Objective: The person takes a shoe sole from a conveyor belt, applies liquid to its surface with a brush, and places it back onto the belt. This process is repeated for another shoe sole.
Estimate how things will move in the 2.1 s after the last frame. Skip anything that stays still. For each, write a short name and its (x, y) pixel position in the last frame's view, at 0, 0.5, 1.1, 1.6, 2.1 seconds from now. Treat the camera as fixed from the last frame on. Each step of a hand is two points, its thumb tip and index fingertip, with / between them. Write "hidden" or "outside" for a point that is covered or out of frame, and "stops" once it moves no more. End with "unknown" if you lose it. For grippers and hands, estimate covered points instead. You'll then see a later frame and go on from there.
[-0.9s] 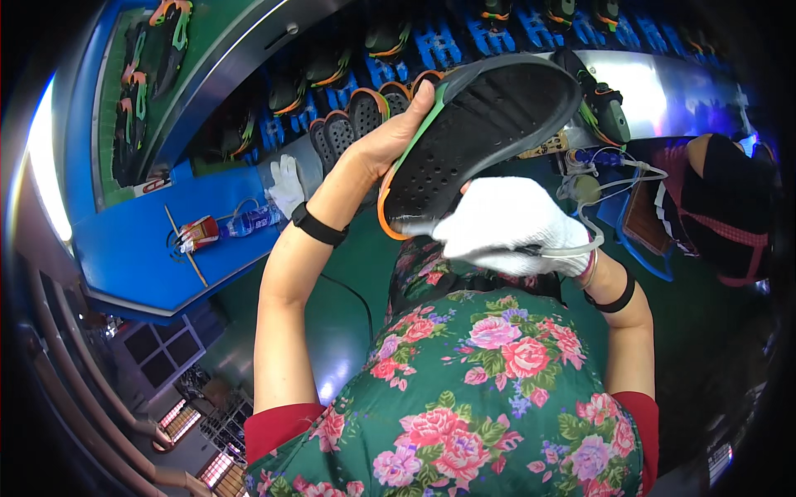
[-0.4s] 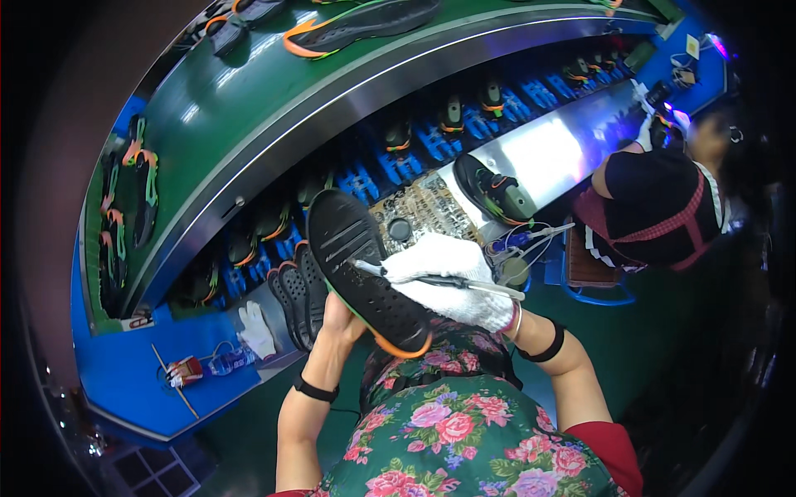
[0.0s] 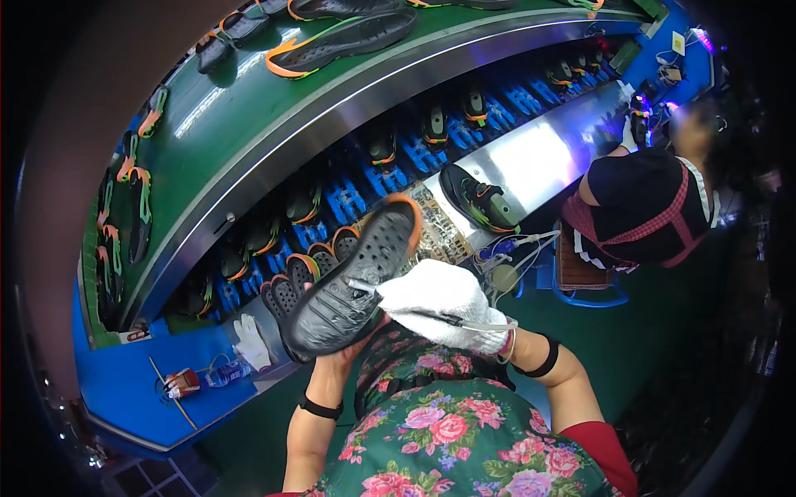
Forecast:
black shoe sole with orange and green rim: (354, 280) (374, 282) (361, 275) (327, 262) (311, 249)
glue brush with feed tube: (417, 311) (395, 264) (372, 300) (372, 290) (365, 327)
left hand: (303, 291)/(353, 274) (331, 293)/(392, 263) (326, 293)/(382, 268) (290, 278)/(343, 237) (281, 263)/(337, 219)
right hand: (396, 314)/(387, 301) (395, 286)/(373, 262) (378, 318)/(353, 310) (374, 303)/(362, 290) (363, 343)/(348, 337)

